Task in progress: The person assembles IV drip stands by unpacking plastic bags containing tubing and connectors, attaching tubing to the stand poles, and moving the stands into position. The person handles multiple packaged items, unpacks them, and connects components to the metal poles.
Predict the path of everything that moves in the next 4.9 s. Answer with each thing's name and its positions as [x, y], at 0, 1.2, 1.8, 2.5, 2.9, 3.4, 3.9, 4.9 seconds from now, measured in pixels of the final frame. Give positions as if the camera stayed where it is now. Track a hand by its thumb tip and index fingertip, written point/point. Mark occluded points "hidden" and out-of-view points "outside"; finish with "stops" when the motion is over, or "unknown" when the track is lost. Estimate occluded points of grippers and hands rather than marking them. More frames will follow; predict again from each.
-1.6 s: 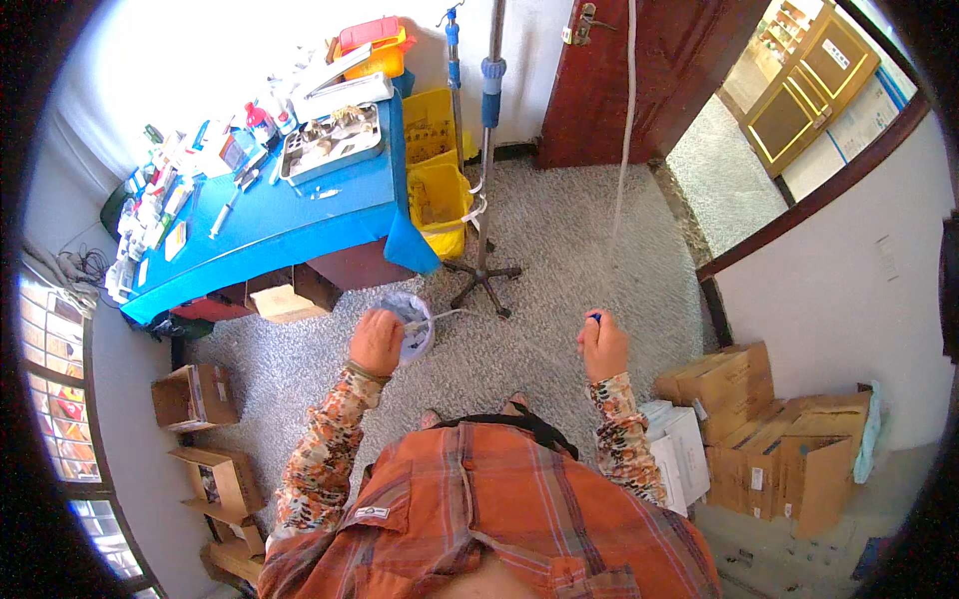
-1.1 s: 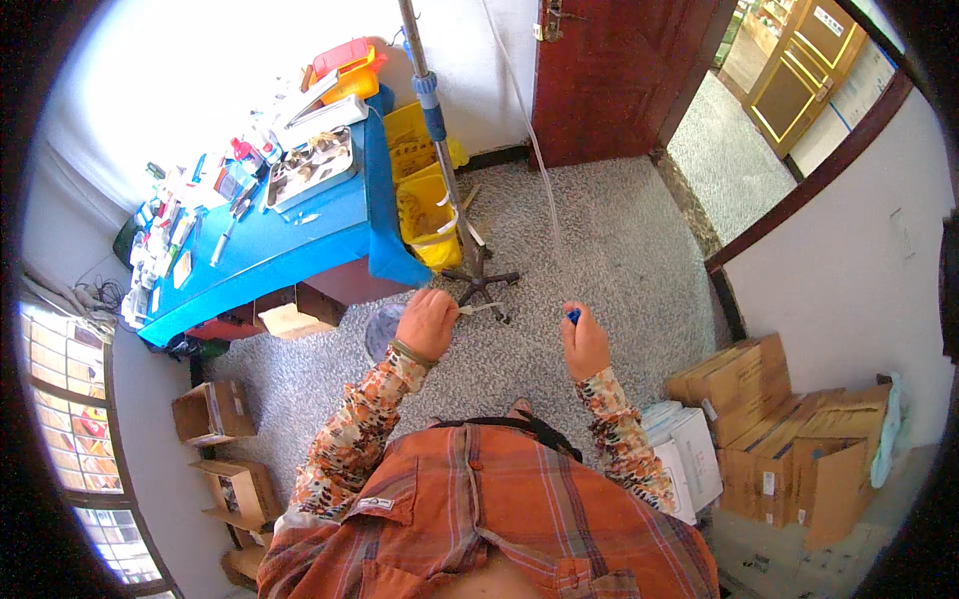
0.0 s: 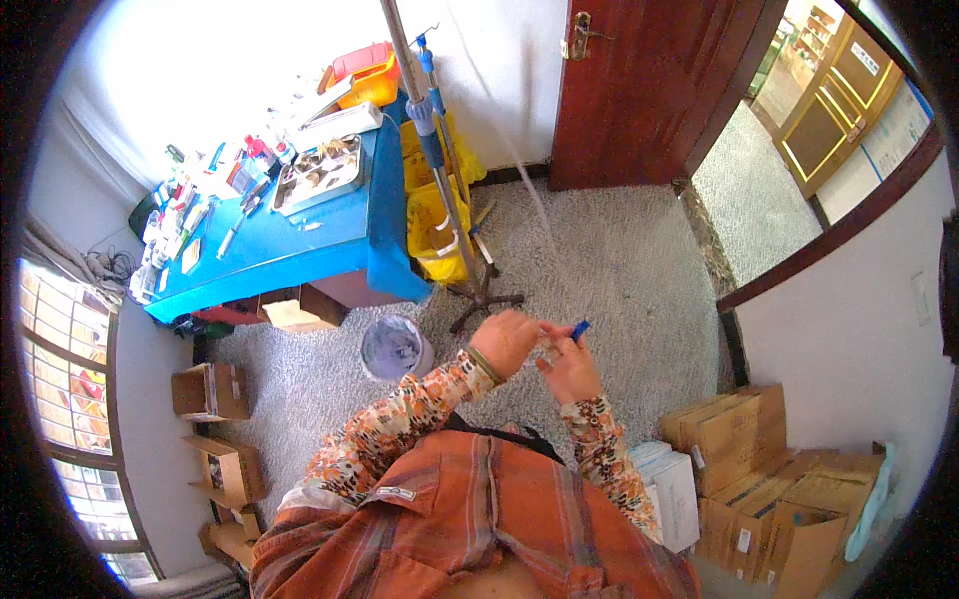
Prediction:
metal IV stand with blue collar: [426, 132] [463, 106] [604, 54] [724, 36] [747, 38] [777, 44] [776, 41] [720, 9]
clear IV tubing with blue roller clamp: [578, 331] [692, 221] [744, 146] [783, 99] [797, 99] [789, 80] [780, 66] [708, 14]
left hand: [534, 339]/[529, 336] [441, 115]/[436, 128] [571, 60]/[571, 70] [703, 58]/[698, 42] [731, 56]/[720, 38] [760, 54]/[760, 57] [761, 48]/[763, 51] [710, 15]/[713, 17]
right hand: [568, 335]/[563, 330] [735, 207]/[728, 207] [767, 147]/[762, 148] [802, 112]/[799, 111] [811, 101]/[807, 99] [801, 82]/[798, 81] [787, 65]/[784, 64] [716, 14]/[717, 15]

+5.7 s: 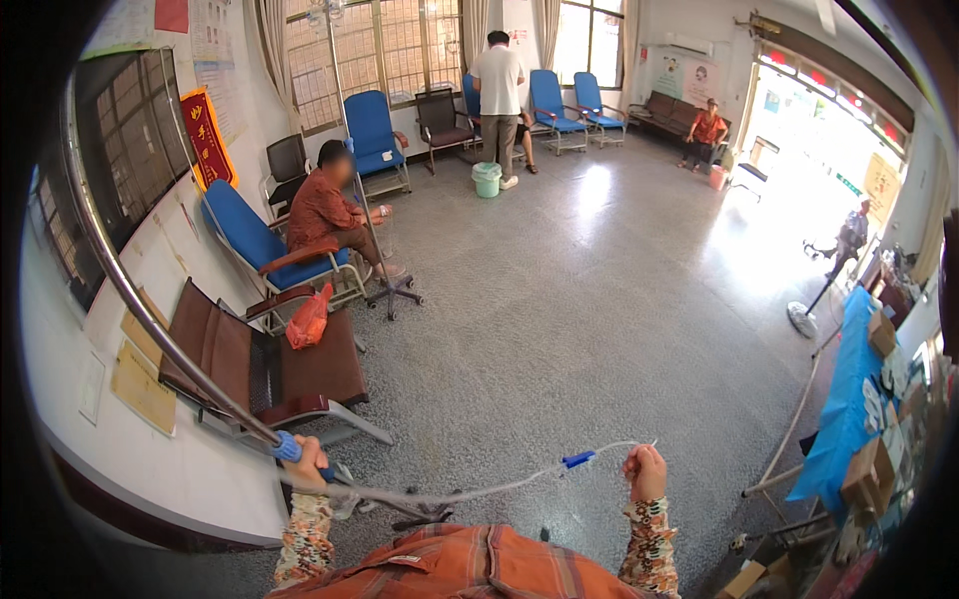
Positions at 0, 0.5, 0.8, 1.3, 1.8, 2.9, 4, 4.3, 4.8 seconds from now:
metal IV stand with blue collar: [295, 451] [424, 285] [459, 230] [510, 163] hidden [565, 97] [552, 83] [550, 83] [544, 78]
clear IV tubing with blue roller clamp: [578, 458] [628, 308] [635, 253] [635, 188] [621, 137] [604, 109] [548, 80] [545, 85] [531, 90]
left hand: [312, 439]/[306, 449] [426, 285]/[419, 290] [454, 237]/[456, 244] [503, 172]/[501, 169] [528, 156]/[522, 150] [561, 104]/[560, 104] [547, 90]/[549, 90] stops
right hand: [641, 449]/[634, 456] [665, 299]/[662, 302] [663, 245]/[661, 248] [651, 185]/[648, 186] [639, 143]/[635, 146] [617, 109]/[616, 110] [560, 87]/[560, 88] [549, 86]/[550, 88] [527, 89]/[529, 90]

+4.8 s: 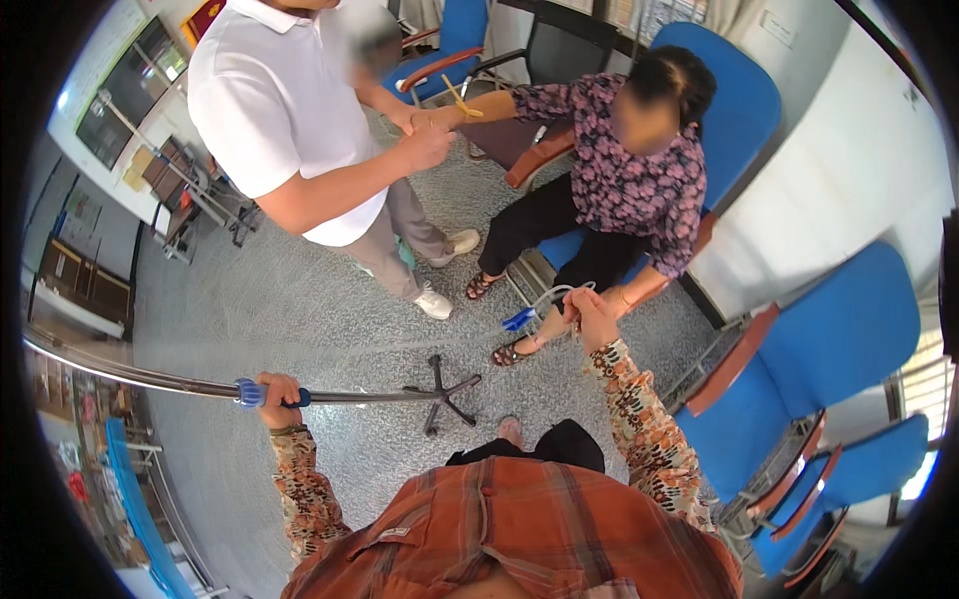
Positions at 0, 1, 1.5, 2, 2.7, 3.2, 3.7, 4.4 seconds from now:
metal IV stand with blue collar: [265, 394] [238, 355] stops
clear IV tubing with blue roller clamp: [520, 319] [462, 219] [423, 267] [406, 266] [382, 256] stops
left hand: [277, 380]/[275, 390] [471, 474]/[462, 470] [522, 528]/[515, 519] [553, 542]/[543, 535] [560, 557]/[551, 541] [531, 552]/[536, 554] [490, 552]/[494, 554] [484, 554]/[490, 543]
right hand: [578, 290]/[567, 303] [517, 200]/[514, 212] [486, 222]/[476, 223] [476, 216]/[466, 220] [460, 218]/[452, 220] [451, 207]/[440, 182] [526, 407]/[520, 406] [514, 447]/[516, 445]

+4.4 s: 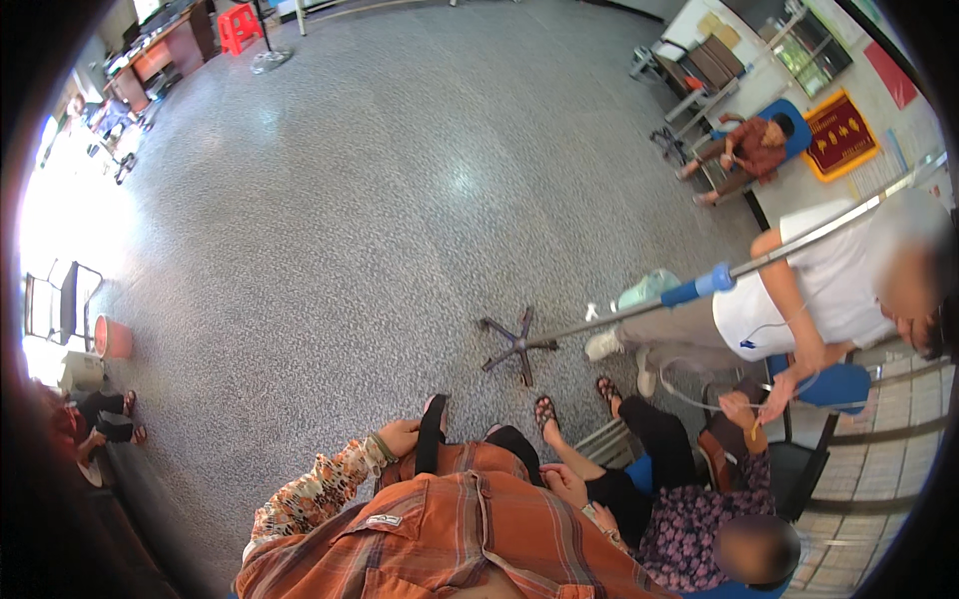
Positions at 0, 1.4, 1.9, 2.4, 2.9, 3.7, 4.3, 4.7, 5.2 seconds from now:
left hand: [426, 432]/[432, 433] [325, 257]/[330, 270] [335, 141]/[336, 153] [386, 60]/[384, 69] [457, 8]/[454, 13] outside/[504, 1] [525, 1]/[521, 4] outside outside
right hand: [551, 472]/[543, 468] [412, 148]/[416, 156] [399, 86]/[400, 94] [451, 45]/[452, 53] [511, 45]/[511, 54] [555, 18]/[549, 20] [558, 15]/[557, 18] [591, 10]/[592, 13] [608, 18]/[607, 20]

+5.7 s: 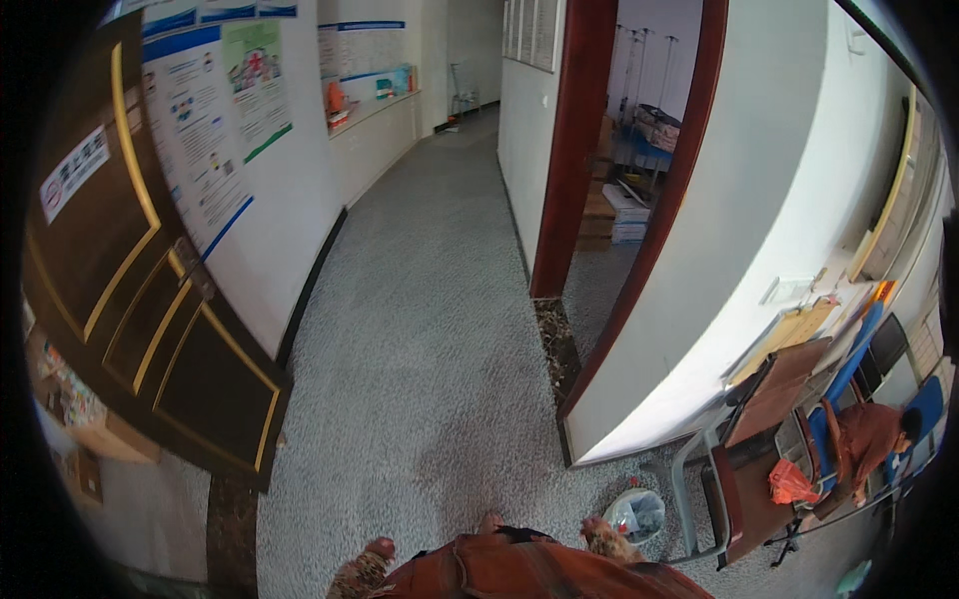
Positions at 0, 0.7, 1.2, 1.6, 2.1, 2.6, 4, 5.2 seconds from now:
metal IV stand with blue collar: hidden hidden [668, 118] [668, 118] [668, 118] [668, 118] [662, 109] [681, 103]
left hand: [392, 550]/[389, 550] [416, 365]/[415, 367] [529, 293]/[527, 298] [574, 291]/[571, 293] [624, 249]/[621, 252] [648, 231]/[647, 235] [657, 201]/[654, 203] [637, 214]/[636, 217]
right hand: [576, 529]/[577, 529] [555, 359]/[554, 362] [605, 310]/[603, 315] [640, 272]/[637, 276] [677, 291]/[675, 297] [717, 244]/[716, 246] [656, 121]/[655, 121] [693, 146]/[695, 145]

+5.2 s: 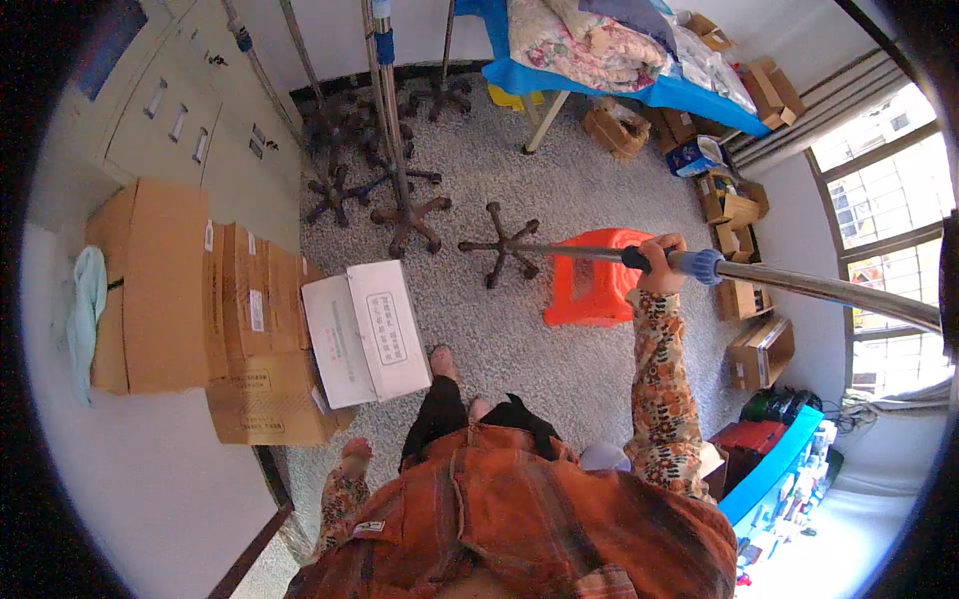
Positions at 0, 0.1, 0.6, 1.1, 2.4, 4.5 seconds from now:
metal IV stand with blue collar: [677, 264] [713, 440] [701, 556] outside outside hidden
left hand: [367, 440]/[368, 438] [379, 442]/[379, 439] [366, 440]/[366, 435] [346, 407]/[347, 403] [492, 396]/[486, 395] [665, 93]/[659, 90]
right hand: [646, 244]/[657, 246] [655, 270]/[665, 272] [662, 423]/[671, 427] [638, 555]/[640, 561] outside [724, 145]/[718, 143]

